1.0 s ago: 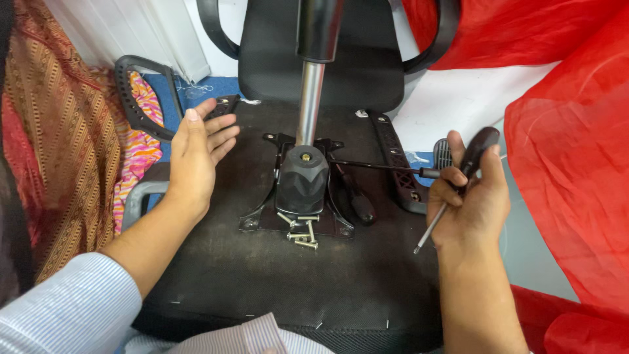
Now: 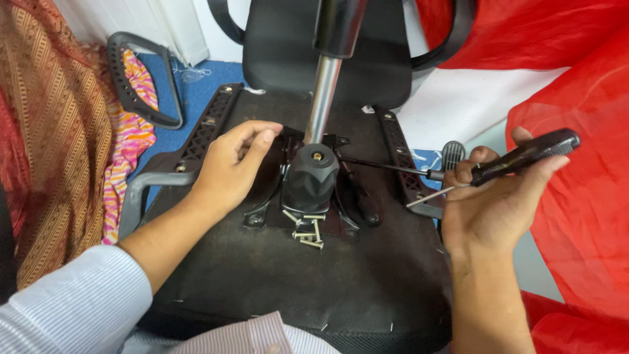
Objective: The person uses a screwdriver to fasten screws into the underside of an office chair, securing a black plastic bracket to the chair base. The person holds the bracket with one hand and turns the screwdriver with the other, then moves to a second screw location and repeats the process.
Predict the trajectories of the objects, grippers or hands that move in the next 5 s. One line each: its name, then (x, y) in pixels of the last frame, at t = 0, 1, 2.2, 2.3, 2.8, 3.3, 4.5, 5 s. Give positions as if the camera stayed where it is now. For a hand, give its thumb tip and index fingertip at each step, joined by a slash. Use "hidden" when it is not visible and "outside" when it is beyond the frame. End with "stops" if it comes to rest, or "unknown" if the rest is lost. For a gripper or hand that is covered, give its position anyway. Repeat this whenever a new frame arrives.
black-handled screwdriver: (496, 168) (462, 95) (426, 101) (426, 101) (427, 103) (424, 104) (410, 101) (410, 98)
left hand: (270, 134)/(279, 129) (386, 142)/(381, 133) (400, 181)/(379, 160) (404, 179)/(379, 153) (383, 181)/(382, 145) (380, 181)/(386, 147) (409, 101)/(417, 83) (414, 106)/(409, 99)
right hand: (572, 164)/(515, 139) (495, 56)/(479, 49) (437, 74)/(439, 69) (437, 75)/(438, 70) (441, 76)/(440, 73) (438, 78)/(438, 74) (430, 84)/(416, 71) (421, 83)/(420, 65)

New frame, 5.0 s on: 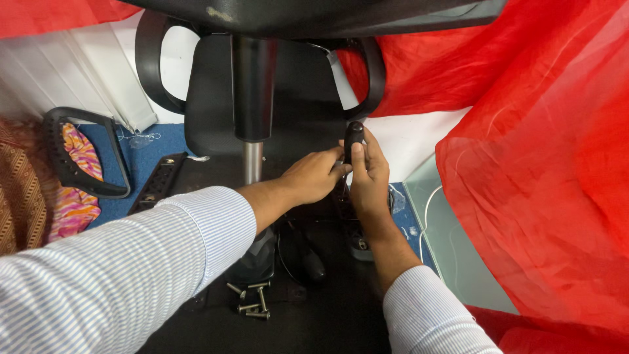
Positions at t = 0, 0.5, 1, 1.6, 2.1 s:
black-handled screwdriver: (349, 155) (356, 151) (357, 151) (367, 154) (373, 153)
left hand: (352, 164)/(350, 155) (352, 171)/(337, 171) (352, 171)/(343, 166) (354, 173)/(351, 164) (367, 169)/(378, 150)
right hand: (356, 142)/(355, 124) (350, 145)/(355, 127) (349, 148)/(364, 132) (357, 150)/(372, 127) (364, 149)/(379, 127)

